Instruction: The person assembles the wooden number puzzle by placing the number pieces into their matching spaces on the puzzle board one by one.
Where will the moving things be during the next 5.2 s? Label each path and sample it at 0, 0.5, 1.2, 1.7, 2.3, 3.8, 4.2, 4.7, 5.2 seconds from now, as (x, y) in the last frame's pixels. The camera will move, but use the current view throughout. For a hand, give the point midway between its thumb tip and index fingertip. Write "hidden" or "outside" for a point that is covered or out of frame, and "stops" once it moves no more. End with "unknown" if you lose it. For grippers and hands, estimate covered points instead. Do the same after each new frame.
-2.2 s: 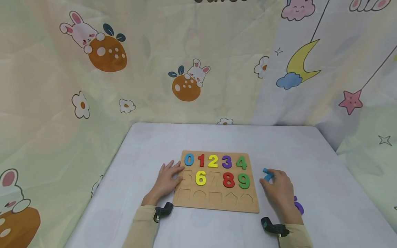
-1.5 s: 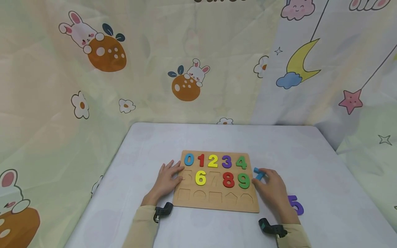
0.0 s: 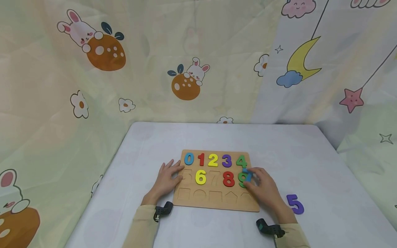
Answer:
blue number 7 piece: (248, 174) (239, 177) (228, 179) (221, 179) (216, 178) stops
right hand: (247, 177) (239, 180) (227, 183) (220, 184) (215, 182) (213, 181) (221, 178) (244, 175) (260, 176)

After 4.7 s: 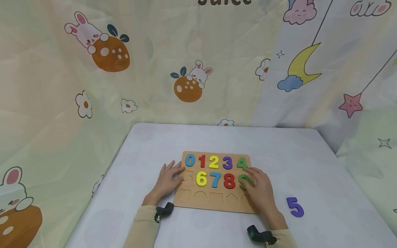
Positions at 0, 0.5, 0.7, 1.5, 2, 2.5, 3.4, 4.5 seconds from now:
purple number 5 piece: (295, 207) (295, 207) (295, 207) (295, 207) (294, 203) (293, 204) (293, 208) (271, 196)
right hand: (245, 176) (261, 178) (267, 181) (289, 190) (294, 195) (294, 198) (291, 207) (271, 194)

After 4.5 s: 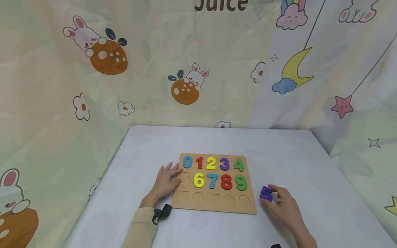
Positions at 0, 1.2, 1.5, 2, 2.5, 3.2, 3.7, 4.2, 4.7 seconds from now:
purple number 5 piece: (267, 194) (225, 190) (217, 187) (209, 186) (203, 182) (194, 179) (188, 179) (186, 179) (184, 179)
right hand: (267, 194) (224, 192) (216, 190) (207, 188) (201, 185) (193, 181) (187, 181) (184, 182) (183, 182)

